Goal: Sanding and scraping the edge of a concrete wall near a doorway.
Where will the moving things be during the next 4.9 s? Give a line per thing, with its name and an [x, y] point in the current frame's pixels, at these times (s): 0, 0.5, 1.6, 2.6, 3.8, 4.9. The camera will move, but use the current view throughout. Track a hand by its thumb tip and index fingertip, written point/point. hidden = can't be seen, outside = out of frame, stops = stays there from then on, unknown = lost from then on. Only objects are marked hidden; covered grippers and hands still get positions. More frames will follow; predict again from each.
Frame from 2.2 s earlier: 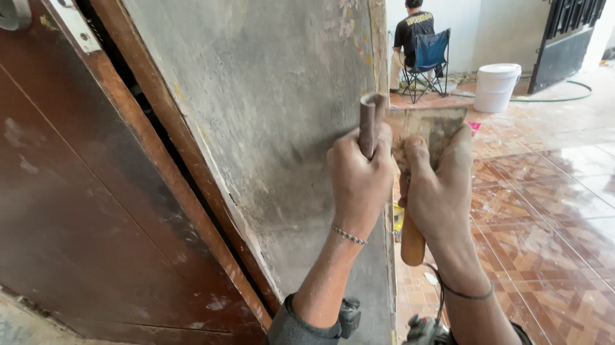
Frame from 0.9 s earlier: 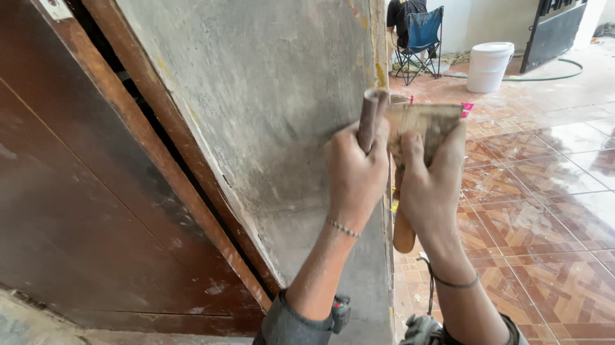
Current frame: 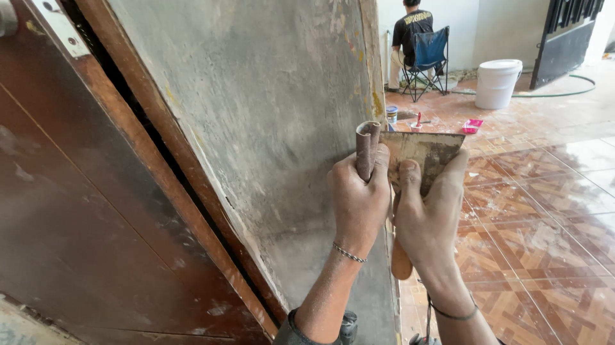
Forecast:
wooden-handled putty knife: [419, 177] [417, 182] [422, 179] [429, 188] [424, 197] [415, 198]
rolled brown sandpaper: [366, 149] [368, 152] [366, 154] [376, 165] [373, 168] [367, 168]
left hand: [384, 146]/[377, 185] [384, 149]/[380, 178] [388, 152]/[388, 189] [394, 159]/[388, 195] [389, 166]/[381, 198] [386, 165]/[380, 200]
right hand: [410, 160]/[432, 149] [410, 166]/[430, 162] [414, 165]/[436, 158] [420, 171]/[435, 166] [414, 180]/[423, 173] [410, 180]/[417, 168]

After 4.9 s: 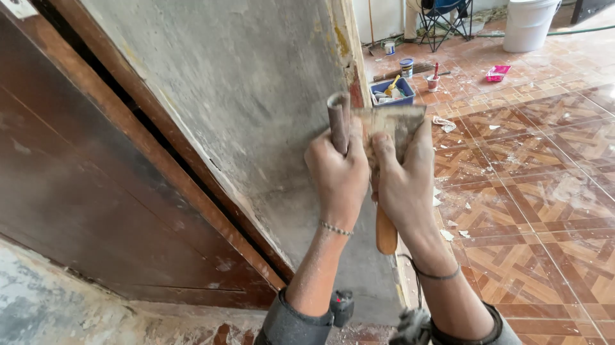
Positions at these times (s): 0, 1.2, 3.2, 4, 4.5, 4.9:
wooden-handled putty knife: [388, 151] [387, 166] hidden hidden hidden [365, 344]
rolled brown sandpaper: [339, 123] [342, 142] hidden hidden [348, 157] [357, 190]
left hand: [357, 119]/[354, 156] [355, 138]/[358, 158] [375, 213]/[361, 214] unknown
right hand: [382, 132]/[391, 119] [376, 151]/[388, 140] unknown

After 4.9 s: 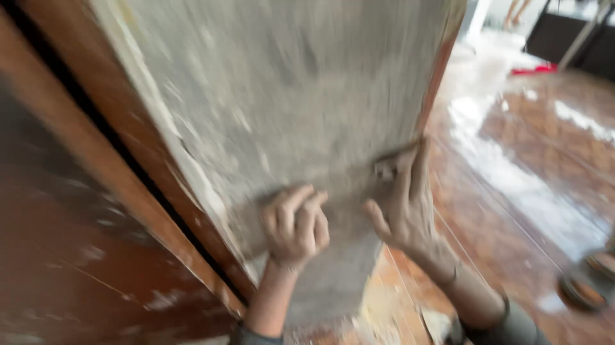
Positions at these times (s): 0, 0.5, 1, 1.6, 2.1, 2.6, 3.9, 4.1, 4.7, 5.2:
rolled brown sandpaper: [392, 165] [397, 152] [415, 68] [399, 132] [393, 167] [393, 197] [415, 98] [415, 96] [428, 165] [393, 196]
left hand: [315, 206]/[320, 195] [312, 221]/[320, 208] [313, 221]/[322, 208] [314, 221]/[325, 207] [314, 222]/[324, 207] [314, 223]/[324, 209] [313, 222]/[324, 208] [314, 221]/[325, 208] [311, 213]/[313, 207] [307, 214]/[306, 211]
right hand: [368, 195]/[417, 140] [360, 188]/[415, 128] [363, 137]/[430, 64] [363, 177]/[422, 112] [362, 197]/[415, 134] [360, 214]/[412, 162] [415, 102]/[449, 71] [415, 101]/[426, 76] [427, 168]/[439, 151] [394, 210]/[407, 192]

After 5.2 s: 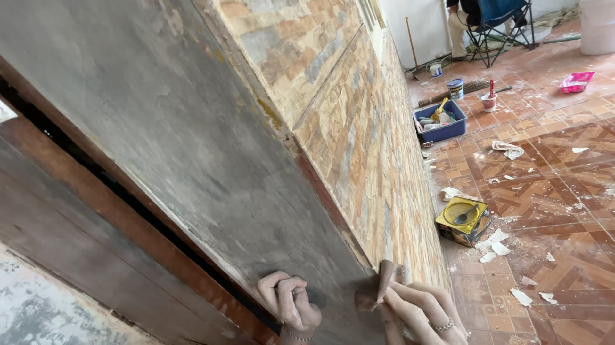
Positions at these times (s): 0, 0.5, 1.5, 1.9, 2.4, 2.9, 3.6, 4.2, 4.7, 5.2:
rolled brown sandpaper: [379, 286] [352, 254] [317, 292] [310, 316] [320, 327] [319, 321] [328, 256] [320, 240] [293, 199] [259, 206]
left hand: [295, 286]/[302, 281] [288, 278]/[294, 273] [275, 316]/[271, 294] [295, 331]/[296, 318] [295, 325]/[308, 325] [281, 333]/[296, 332] [299, 297]/[287, 276] [330, 287]/[318, 270] [305, 245]/[301, 238] [292, 242]/[285, 228]
right hand: [385, 301]/[388, 287] [341, 276]/[353, 246] [316, 308]/[321, 281] [317, 331]/[324, 302] [325, 326]/[334, 299] [329, 323]/[340, 305] [329, 259]/[330, 251] [325, 251]/[315, 246] [301, 209]/[294, 211] [271, 225]/[252, 189]

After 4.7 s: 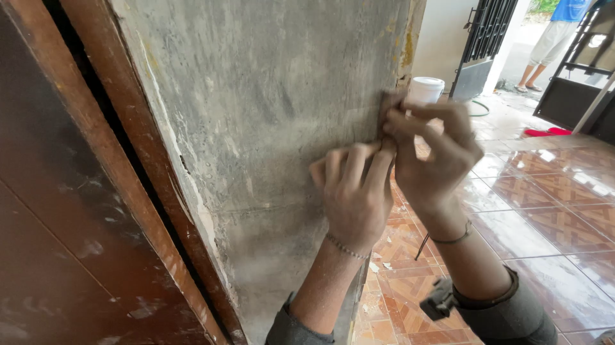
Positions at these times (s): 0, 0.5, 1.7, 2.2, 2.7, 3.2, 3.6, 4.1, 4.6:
left hand: [389, 162]/[389, 155] [382, 156]/[377, 143] [256, 201]/[268, 192] [263, 203]/[272, 194] [263, 203]/[273, 195] [261, 212]/[272, 208] [266, 210]/[278, 202] stops
right hand: [391, 127]/[393, 126] [389, 131]/[396, 86] [340, 121]/[404, 56] [333, 153]/[393, 93] [355, 114]/[426, 60] [349, 135]/[413, 85] [352, 120]/[428, 57] [346, 160]/[419, 93] [338, 179]/[411, 112]

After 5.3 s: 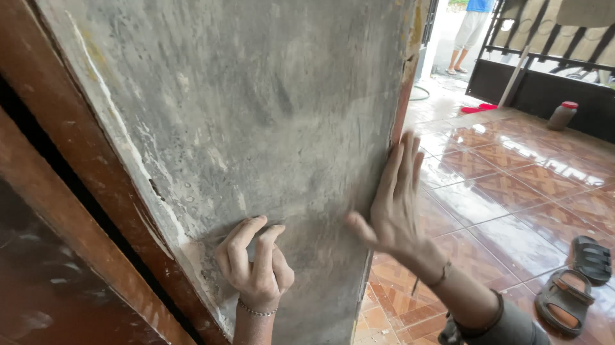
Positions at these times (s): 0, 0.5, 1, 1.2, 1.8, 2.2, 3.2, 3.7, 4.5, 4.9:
right hand: [348, 208]/[403, 141] [335, 213]/[389, 151] [363, 10]/outside [349, 138]/[415, 61] [362, 5]/outside [343, 195]/[399, 131] [369, 43]/outside [362, 117]/[418, 51] [348, 59]/outside [343, 166]/[403, 100]

